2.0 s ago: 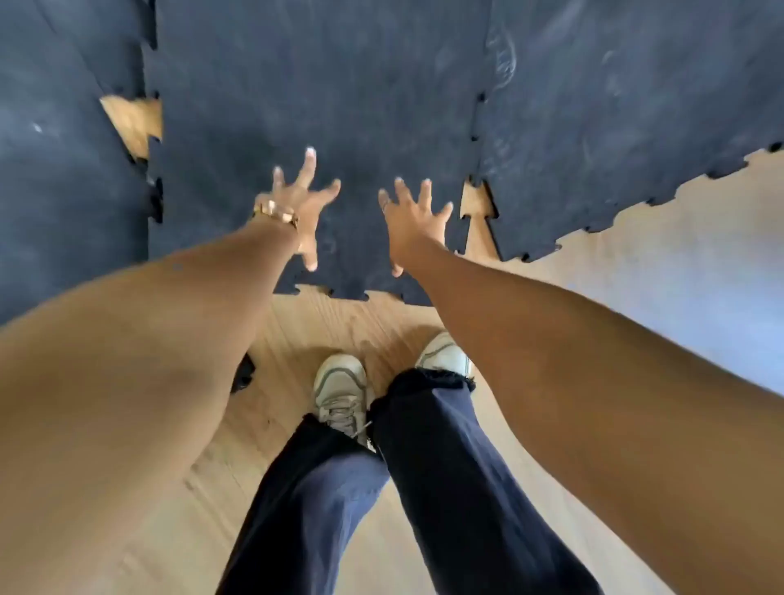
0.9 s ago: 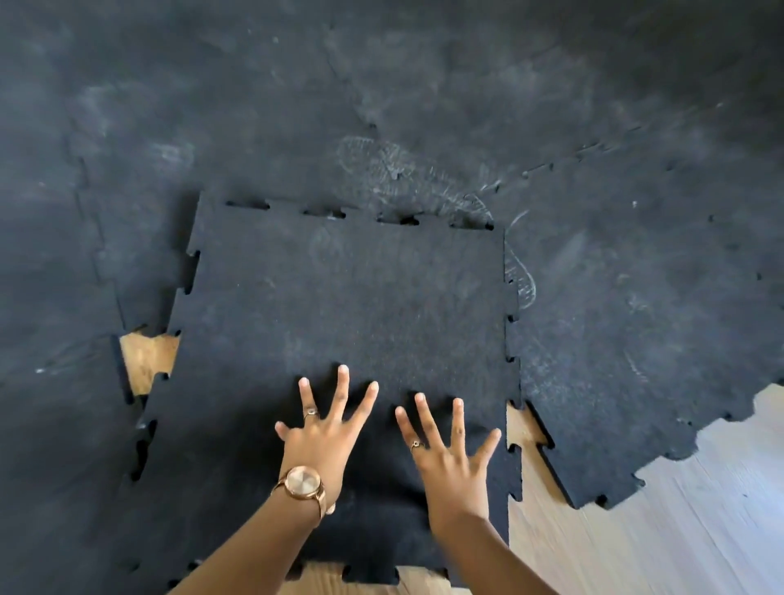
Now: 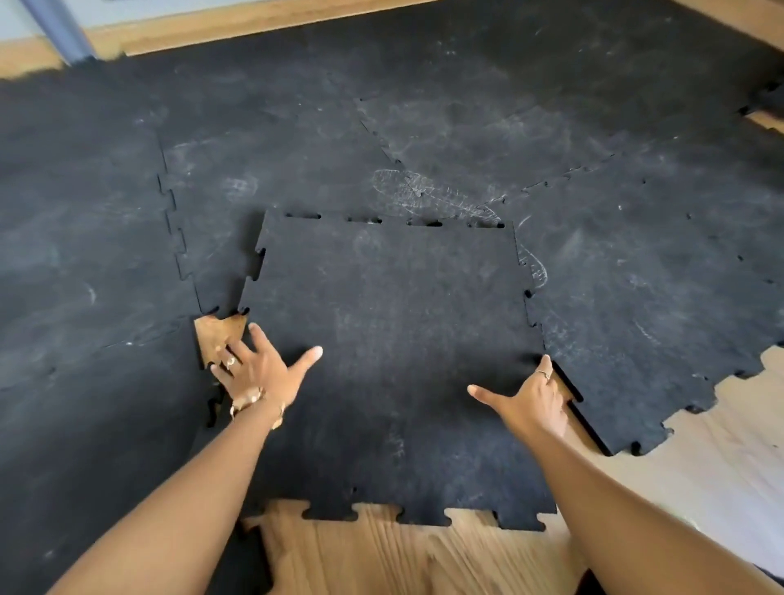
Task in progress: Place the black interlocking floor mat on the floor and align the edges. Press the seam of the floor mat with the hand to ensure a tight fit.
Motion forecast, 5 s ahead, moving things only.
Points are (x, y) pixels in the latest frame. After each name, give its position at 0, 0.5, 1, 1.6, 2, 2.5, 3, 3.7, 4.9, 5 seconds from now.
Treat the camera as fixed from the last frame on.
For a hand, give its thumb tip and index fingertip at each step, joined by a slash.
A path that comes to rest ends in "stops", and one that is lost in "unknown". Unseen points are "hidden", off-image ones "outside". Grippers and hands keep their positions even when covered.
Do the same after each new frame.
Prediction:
black interlocking floor mat tile: (392, 347) (395, 356) (388, 392) (383, 403) (383, 410) (377, 400) (371, 389) (366, 385) (368, 368) (366, 367)
left hand: (322, 347)/(248, 326) (317, 364)/(243, 315) (306, 447)/(230, 379) (310, 466)/(228, 405) (306, 475)/(232, 407) (364, 376)/(304, 333) (402, 294)/(358, 269) (401, 292)/(359, 267) (400, 298)/(359, 273) (400, 299)/(359, 274)
right hand: (469, 387)/(552, 359) (486, 359)/(559, 354) (501, 339)/(539, 316) (499, 341)/(532, 310) (497, 349)/(533, 327) (508, 329)/(525, 299) (454, 352)/(488, 297) (486, 223)/(494, 220) (411, 188)/(422, 166) (410, 187)/(423, 165)

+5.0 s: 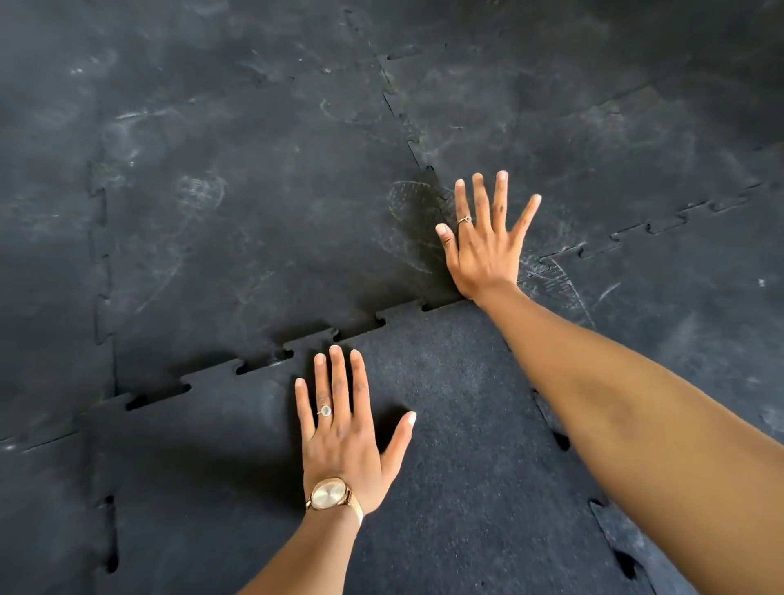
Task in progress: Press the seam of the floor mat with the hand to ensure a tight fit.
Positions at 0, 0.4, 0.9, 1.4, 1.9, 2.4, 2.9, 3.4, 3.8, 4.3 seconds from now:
black interlocking floor mat tile: (343, 525) (338, 515) (350, 523) (337, 536) (333, 541) (338, 547) (345, 565) (355, 579) stops
left hand: (406, 414)/(351, 361) (404, 413)/(350, 360) (405, 413)/(351, 359) (407, 413)/(351, 358) (406, 414)/(350, 358) (482, 515)/(441, 451) stops
right hand: (443, 225)/(466, 188) (359, 241)/(387, 189) (356, 260)/(377, 212) (478, 299)/(512, 260) (537, 413)/(570, 356) (544, 404)/(573, 353) (578, 491)/(621, 443) (640, 499)/(697, 463) (760, 576)/outside (693, 497)/(770, 458)

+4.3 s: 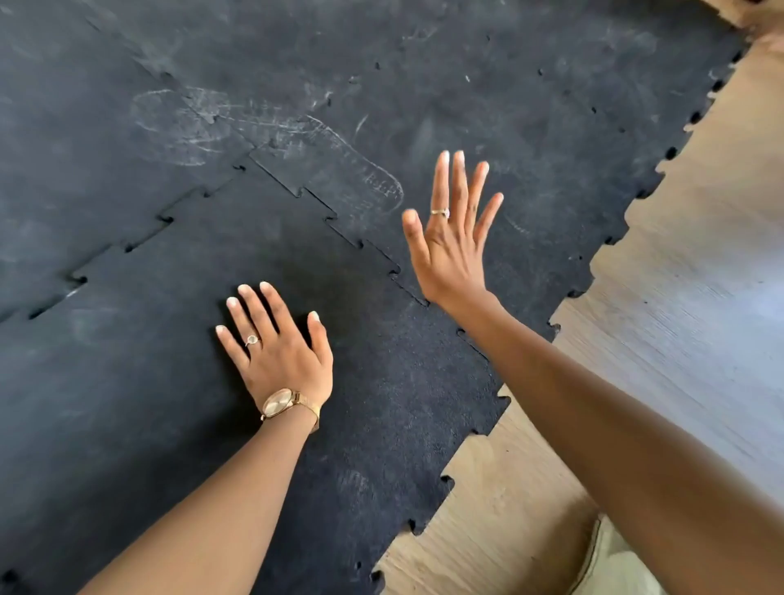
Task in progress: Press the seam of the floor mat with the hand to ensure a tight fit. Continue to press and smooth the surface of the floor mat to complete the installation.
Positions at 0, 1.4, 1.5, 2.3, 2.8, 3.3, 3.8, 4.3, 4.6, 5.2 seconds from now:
black interlocking floor mat tile: (220, 411) (182, 367) (175, 365) (202, 372) (202, 371) (191, 360) (197, 369) (202, 369) (194, 370) (194, 376)
left hand: (308, 317)/(259, 290) (165, 307)/(111, 285) (166, 308)/(113, 287) (160, 309)/(114, 289) (94, 175)/(22, 159) (47, 181)/outside (50, 200)/(49, 197) (37, 250)/outside outside outside
right hand: (410, 207)/(448, 160) (72, 147)/(115, 183) (73, 120)/(117, 165) (176, 240)/(203, 196) (190, 243)/(210, 204) (189, 241)/(211, 204) (165, 306)/(193, 261) (149, 311)/(182, 270) (132, 324)/(165, 280) (77, 371)/(134, 317)

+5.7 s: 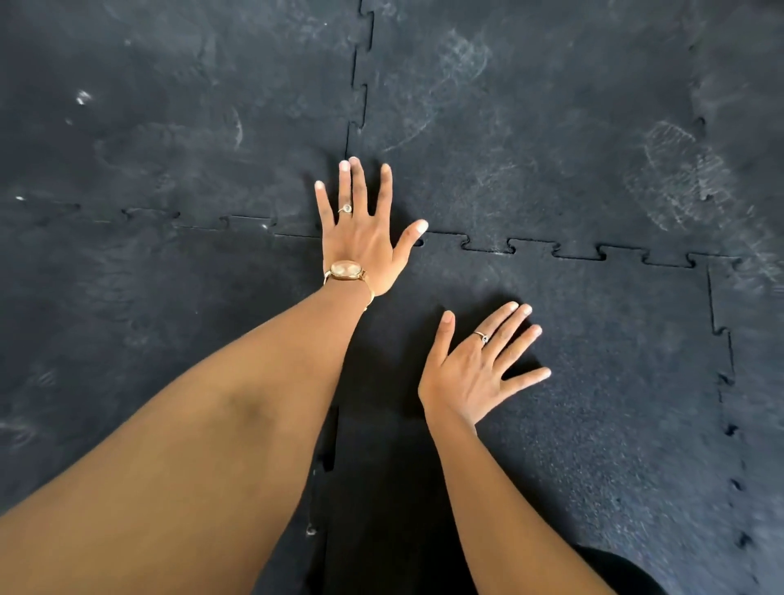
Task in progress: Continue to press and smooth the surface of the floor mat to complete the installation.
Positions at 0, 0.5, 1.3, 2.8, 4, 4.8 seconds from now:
black interlocking floor mat tile: (524, 411) (530, 404) (527, 402) (534, 419) (536, 424) (533, 429)
left hand: (418, 219)/(380, 168) (424, 225)/(398, 166) (460, 177)/(450, 130) (375, 384)/(336, 330) (404, 524)/(378, 460) outside/(301, 546)
right hand: (452, 316)/(515, 310) (397, 332)/(459, 313) (398, 333)/(459, 314) (412, 412)/(447, 362) (416, 411)/(447, 363) outside/(374, 491)

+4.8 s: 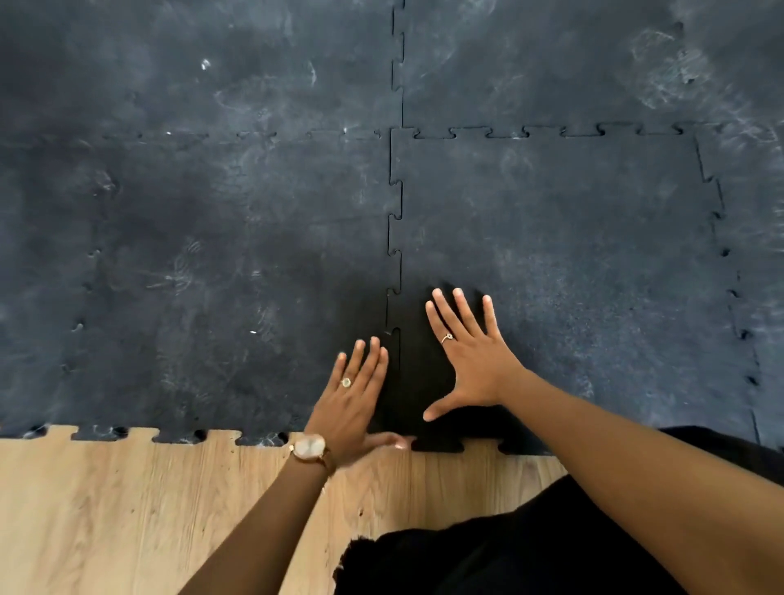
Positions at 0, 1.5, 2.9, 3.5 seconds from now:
left hand: (410, 434)/(381, 349) (399, 349)/(395, 230) (422, 374)/(425, 266) (419, 383)/(428, 264)
right hand: (422, 412)/(433, 301) (442, 368)/(472, 264) (452, 386)/(486, 266) (456, 396)/(486, 275)

